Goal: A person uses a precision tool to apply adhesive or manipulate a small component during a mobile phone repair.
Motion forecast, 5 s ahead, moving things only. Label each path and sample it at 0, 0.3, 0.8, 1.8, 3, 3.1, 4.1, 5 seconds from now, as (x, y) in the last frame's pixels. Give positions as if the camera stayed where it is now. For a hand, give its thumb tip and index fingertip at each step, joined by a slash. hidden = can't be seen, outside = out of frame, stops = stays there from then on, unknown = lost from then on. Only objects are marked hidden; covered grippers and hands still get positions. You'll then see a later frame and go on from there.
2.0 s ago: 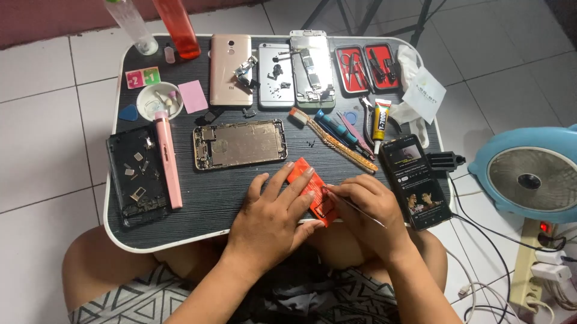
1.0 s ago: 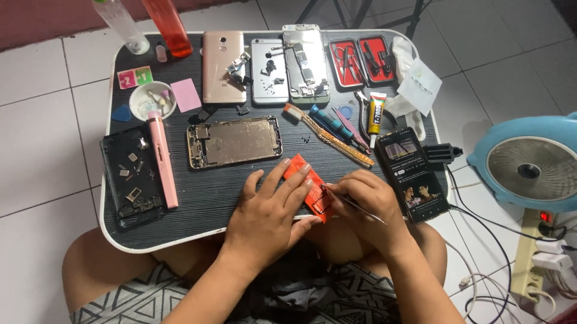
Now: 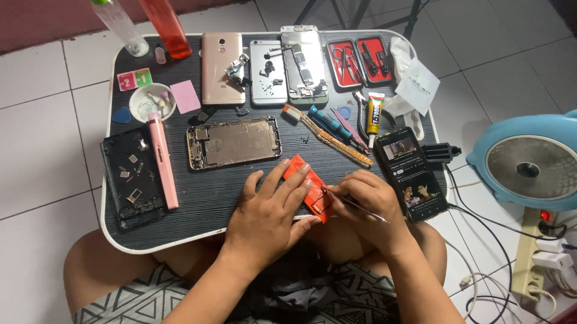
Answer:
orange phone battery: (307, 188) (308, 188) (311, 188) (318, 181) (318, 182) (318, 183) (320, 178) (323, 176)
thin metal precision tool: (355, 204) (357, 204) (372, 199) (350, 200) (355, 194) (357, 192) (358, 191) (354, 196)
left hand: (319, 218)/(306, 179) (318, 219)/(305, 180) (320, 211)/(304, 181) (316, 218)/(313, 177) (319, 219)/(315, 178) (318, 220)/(315, 178) (320, 218)/(316, 176) (318, 217)/(318, 173)
right hand: (328, 202)/(334, 195) (330, 201)/(335, 193) (349, 199)/(349, 183) (324, 189)/(335, 192) (329, 183)/(338, 187) (330, 181)/(338, 186) (333, 179)/(344, 185) (330, 183)/(338, 186)

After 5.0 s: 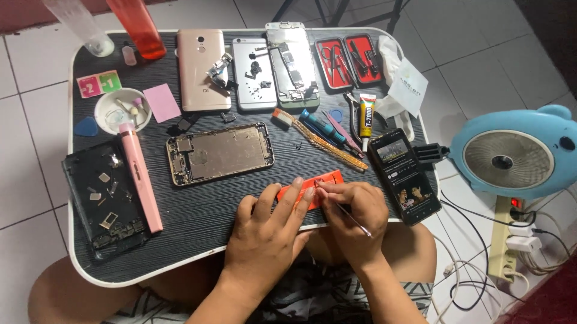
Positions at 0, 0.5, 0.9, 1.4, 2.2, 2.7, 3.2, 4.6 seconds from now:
orange phone battery: (312, 190) (313, 190) (313, 191) (305, 200) (304, 207) (307, 202) stops
thin metal precision tool: (346, 212) (347, 212) (348, 211) (372, 217) (336, 226) (361, 196) (356, 189) hidden
left hand: (307, 232)/(307, 186) (308, 233)/(307, 188) (312, 231)/(307, 188) (295, 215)/(298, 197) (324, 228)/(323, 231) (319, 237)/(306, 196) (315, 230)/(306, 196) (319, 230)/(308, 199)
right hand: (320, 197)/(329, 201) (322, 194)/(333, 202) (324, 194)/(334, 198) (350, 213)/(346, 206) (355, 251)/(342, 219) (343, 180)/(353, 196) (343, 174)/(347, 186) (353, 174)/(353, 183)

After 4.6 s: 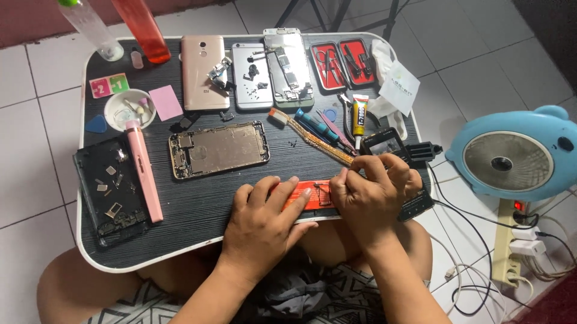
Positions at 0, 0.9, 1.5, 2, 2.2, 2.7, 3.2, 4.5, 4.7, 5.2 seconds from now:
thin metal precision tool: hidden hidden hidden hidden hidden hidden hidden (353, 183) (349, 184) (341, 196)
left hand: (314, 223)/(303, 193) (314, 224)/(304, 193) (314, 225)/(304, 194) (315, 225)/(304, 194) (314, 225)/(304, 193) (315, 225)/(304, 193) (315, 226)/(304, 195) (314, 227)/(303, 195) (313, 227)/(297, 191) (309, 196)/(308, 186)
right hand: (347, 168)/(347, 178) (346, 169)/(347, 179) (349, 171)/(349, 183) (350, 172)/(349, 182) (345, 171)/(345, 186) (349, 172)/(349, 184) (352, 172)/(350, 184) (349, 173)/(348, 184) (359, 172)/(354, 185) (341, 197)/(345, 179)

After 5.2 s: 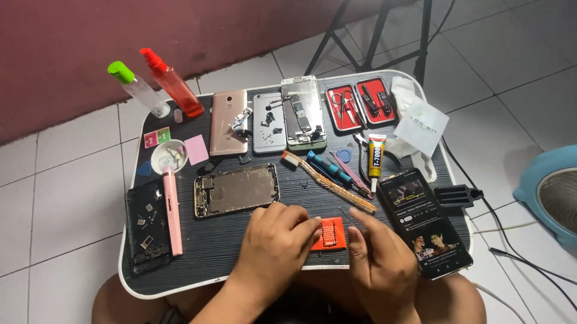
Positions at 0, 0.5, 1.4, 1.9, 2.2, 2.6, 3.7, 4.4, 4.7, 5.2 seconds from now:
orange phone battery: (313, 235) (318, 231) (318, 226) (319, 226) (318, 224) (312, 228) (311, 225) (306, 229) (306, 228) (301, 226)
thin metal precision tool: (355, 231) (350, 242) (352, 239) (351, 237) (351, 234) (340, 220) (338, 211) (322, 173) (319, 173) (325, 207)
left hand: (317, 231)/(316, 221) (322, 225)/(322, 220) (325, 218)/(319, 218) (314, 223)/(312, 218) (312, 225)/(313, 218) (310, 225)/(309, 221) (314, 227)/(312, 204) (295, 238)/(287, 228) (294, 234)/(284, 222) (295, 237)/(284, 214)
right hand: (351, 232)/(356, 213) (349, 245)/(346, 226) (342, 243)/(347, 226) (343, 243)/(347, 226) (340, 240)/(347, 222) (329, 234)/(330, 218) (323, 223)/(343, 235) (312, 181)/(324, 185) (304, 185)/(322, 184) (350, 181)/(338, 181)

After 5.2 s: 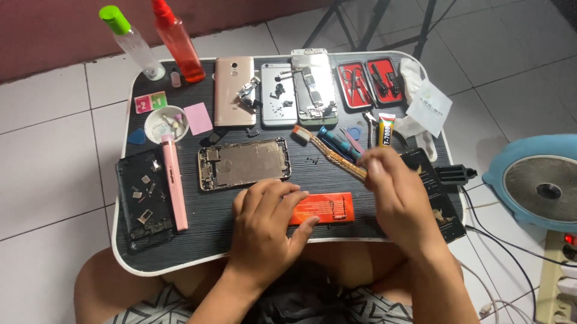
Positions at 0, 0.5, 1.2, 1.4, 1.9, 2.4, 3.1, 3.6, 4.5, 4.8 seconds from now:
orange phone battery: (320, 208) (332, 211) (332, 211) (334, 208) (334, 204) stops
thin metal precision tool: (345, 190) (351, 229) (391, 247) (384, 238) (371, 230) (374, 230) (382, 228) (370, 240) stops
left hand: (315, 219)/(305, 195) (343, 222)/(343, 225) (347, 224)/(338, 223) (329, 224)/(333, 204) stops
right hand: (375, 166)/(359, 165) (372, 248)/(355, 233) (354, 241)/(364, 237) (356, 225)/(365, 225) (347, 212)/(355, 215) (347, 212)/(356, 215) (354, 216)/(362, 219) (346, 221)/(356, 229) (346, 213)/(357, 225) (347, 212)/(357, 225)

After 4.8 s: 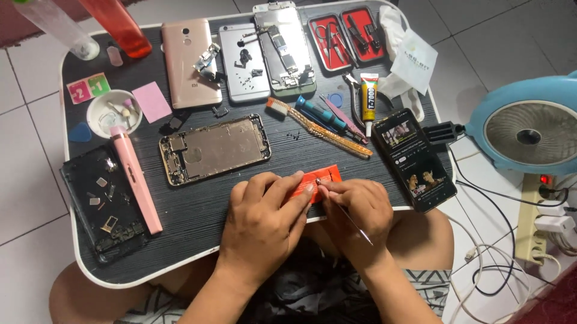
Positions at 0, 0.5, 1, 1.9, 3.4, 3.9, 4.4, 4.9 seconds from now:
left hand: (304, 206)/(308, 185) (304, 206)/(309, 186) (305, 205)/(309, 184) (304, 206)/(308, 185) (323, 218)/(303, 174) (294, 221)/(304, 168) (299, 221)/(304, 168) (302, 225)/(305, 169)
right hand: (321, 192)/(334, 204) (320, 201)/(330, 204) (319, 196)/(325, 197) (321, 191)/(329, 194) (348, 188)/(339, 179) (331, 176)/(323, 169) (336, 180)/(325, 169) (335, 179)/(331, 171)

